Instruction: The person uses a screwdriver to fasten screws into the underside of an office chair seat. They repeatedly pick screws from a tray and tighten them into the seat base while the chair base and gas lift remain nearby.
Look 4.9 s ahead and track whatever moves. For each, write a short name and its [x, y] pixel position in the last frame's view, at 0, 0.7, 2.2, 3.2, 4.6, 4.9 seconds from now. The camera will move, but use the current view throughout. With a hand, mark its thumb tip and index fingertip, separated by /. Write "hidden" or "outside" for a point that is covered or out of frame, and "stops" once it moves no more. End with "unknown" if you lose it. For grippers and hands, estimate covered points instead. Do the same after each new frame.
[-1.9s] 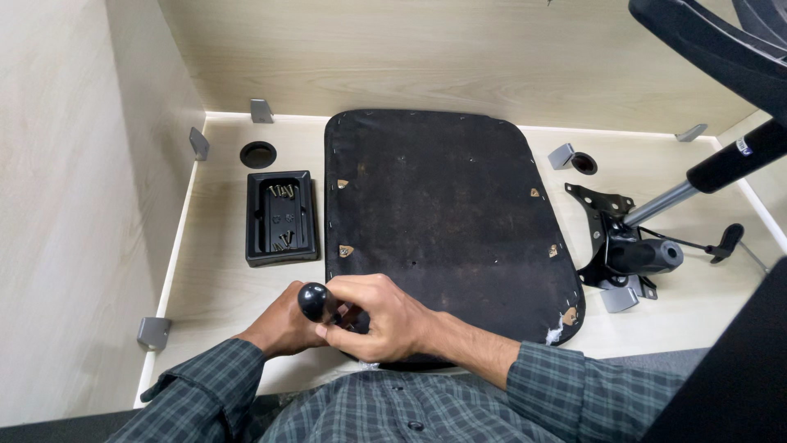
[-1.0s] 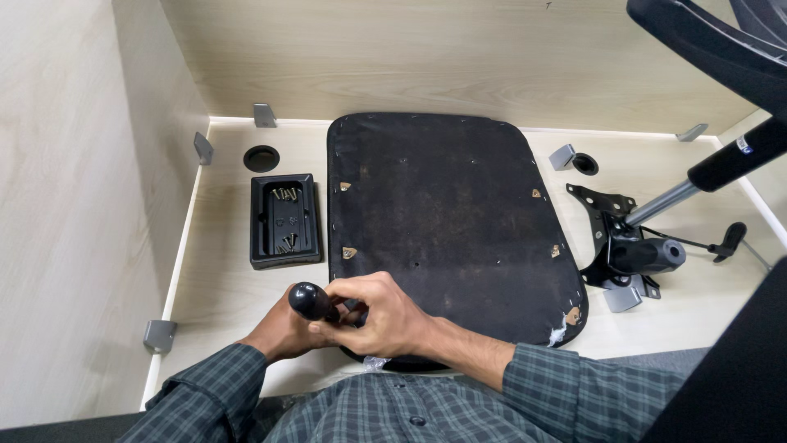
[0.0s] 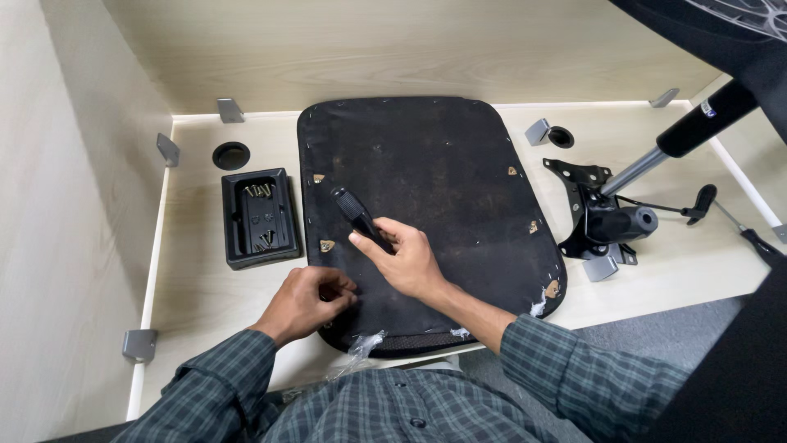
black-handled screwdriver: [366, 229] [401, 244] [356, 205] [361, 209] [502, 218] [507, 218]
left hand: [351, 300]/[352, 292] [326, 252]/[327, 241] [239, 221]/[240, 224] [266, 202]/[267, 195] [481, 226]/[469, 220] [482, 224]/[471, 218]
right hand: [355, 238]/[362, 244] [388, 247]/[395, 257] [337, 221]/[343, 210] [341, 220]/[352, 216] [480, 227]/[491, 224] [484, 228]/[496, 223]

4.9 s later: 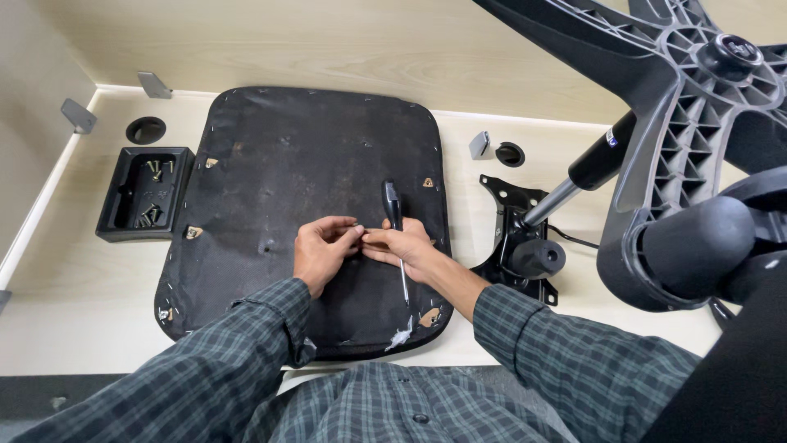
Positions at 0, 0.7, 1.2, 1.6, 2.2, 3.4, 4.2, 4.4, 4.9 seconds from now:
black-handled screwdriver: [396, 226] [416, 219] [471, 181] [473, 186] [441, 178] [304, 191] [236, 184] [249, 186] [265, 190]
small metal screw: [363, 229] [374, 226] [432, 238] [441, 244] [431, 243] stops
left hand: [361, 229]/[357, 222] [370, 227]/[368, 221] [431, 242]/[426, 237] [439, 249]/[436, 242] [407, 216]/[409, 217] [264, 187]/[277, 186] [154, 183]/[153, 185] [141, 187]/[143, 182] [162, 176]/[157, 168]
right hand: [369, 234]/[383, 231] [395, 219]/[401, 224] [458, 169]/[456, 178] [457, 182]/[455, 190] [426, 172]/[428, 183] [300, 172]/[294, 185] [232, 162]/[224, 177] [243, 164]/[235, 177] [254, 174]/[252, 188]

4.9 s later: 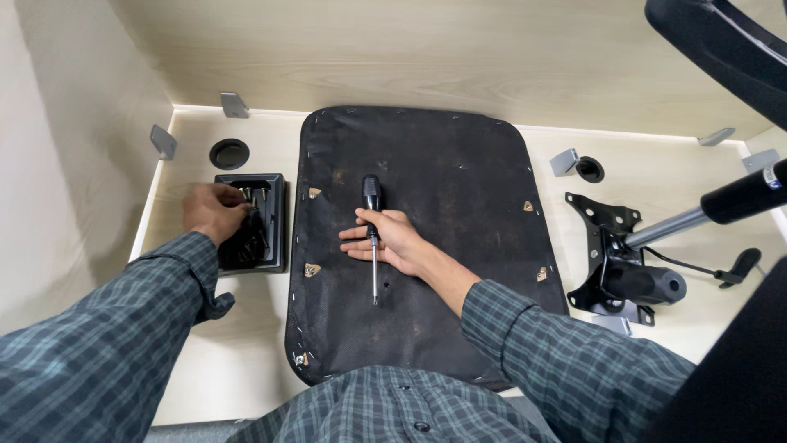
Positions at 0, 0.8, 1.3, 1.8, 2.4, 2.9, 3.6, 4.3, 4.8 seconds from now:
black-handled screwdriver: [373, 225] [378, 230] [380, 231] [388, 237] [437, 243] [537, 222] [620, 256] [616, 300] [640, 308]
small metal screw: hidden hidden hidden [272, 189] [363, 216] [431, 231] [545, 309] [560, 344] [570, 352]
left hand: [248, 207]/[240, 198] [254, 204]/[250, 197] [259, 211]/[253, 207] [274, 193]/[269, 186] [365, 218]/[358, 207] [432, 231]/[425, 221] [546, 320]/[541, 303] [568, 353]/[558, 340] [572, 360]/[565, 348]
right hand: [362, 208]/[358, 222] [366, 215]/[363, 225] [369, 216]/[364, 225] [379, 222]/[373, 235] [428, 229]/[425, 240] [532, 209]/[525, 215] [606, 253]/[600, 256] [598, 309]/[596, 312] [622, 318]/[618, 323]

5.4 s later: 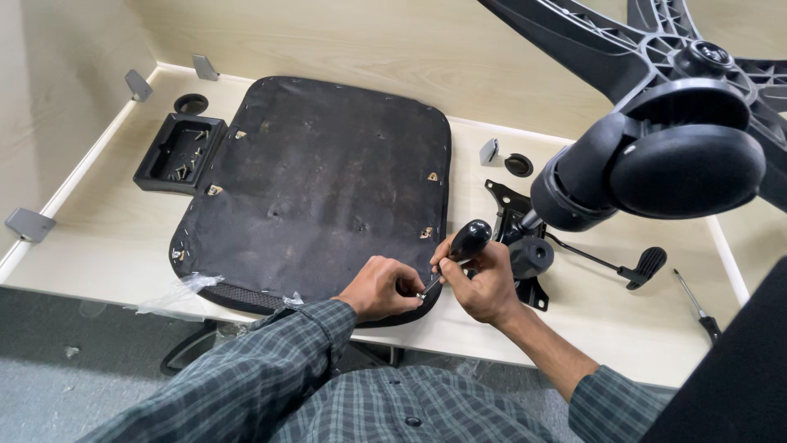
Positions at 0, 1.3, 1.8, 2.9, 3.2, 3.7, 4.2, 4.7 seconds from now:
black-handled screwdriver: [460, 250] [431, 254] [445, 252] [447, 260] [437, 259] [429, 263] [436, 265] [442, 260]
left hand: [416, 300]/[420, 291] [420, 314]/[418, 300] [415, 312]/[411, 299] [417, 315]/[412, 304] [418, 318]/[406, 311] [416, 321]/[415, 300] [415, 318]/[410, 307] [416, 319]/[408, 308]
right hand: [444, 260]/[438, 260] [420, 274]/[421, 255] [427, 271]/[433, 255] [433, 286]/[421, 264] [432, 290]/[414, 264] [419, 293]/[412, 277] [418, 291]/[420, 276] [417, 281]/[424, 267]

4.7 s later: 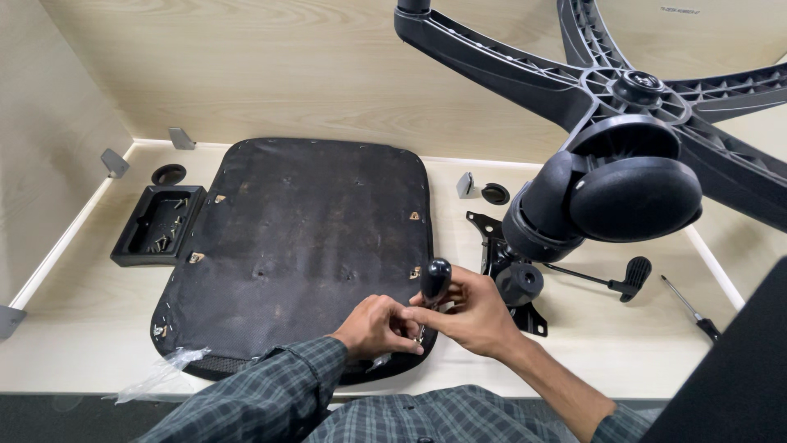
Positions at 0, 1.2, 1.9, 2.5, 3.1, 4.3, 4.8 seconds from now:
black-handled screwdriver: [434, 289] [435, 299] [430, 308] [426, 310] [422, 307] [429, 294] [431, 264]
small metal screw: [418, 341] [426, 334] [417, 339] [417, 337] [410, 334] stops
left hand: [418, 351]/[409, 340] [422, 340]/[404, 333] [417, 349]/[406, 339] [415, 344]/[402, 336] [407, 343]/[392, 331] [400, 335]/[402, 330] [405, 338]/[404, 332]
right hand: [412, 314]/[417, 298] [415, 322]/[426, 321] [419, 339]/[427, 323] [416, 340]/[421, 325] [411, 334]/[416, 320] [408, 301]/[419, 307] [400, 270]/[422, 294]

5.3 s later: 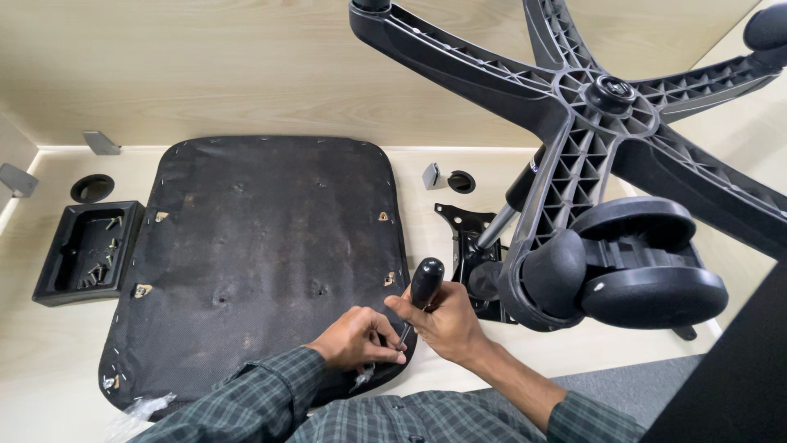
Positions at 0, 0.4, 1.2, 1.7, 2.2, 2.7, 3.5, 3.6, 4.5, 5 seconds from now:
black-handled screwdriver: [422, 293] [416, 296] [400, 305] [395, 298] [400, 299] [392, 297] [399, 292] stops
left hand: [401, 360]/[393, 352] [400, 363]/[397, 354] [398, 362]/[389, 350] [402, 363]/[389, 352] [397, 362]/[401, 326] [400, 364]/[389, 350] [398, 362]/[387, 346] [399, 362]/[391, 342] [399, 362]/[390, 355] [406, 367]/[395, 354]
right hand: [390, 303]/[413, 322] [383, 322]/[402, 328] [394, 333]/[383, 316] [391, 334]/[382, 306] [393, 334]/[377, 311] [390, 331]/[381, 312] [386, 332]/[380, 311] [385, 325]/[380, 313] [396, 326]/[387, 297] [397, 333]/[385, 311]

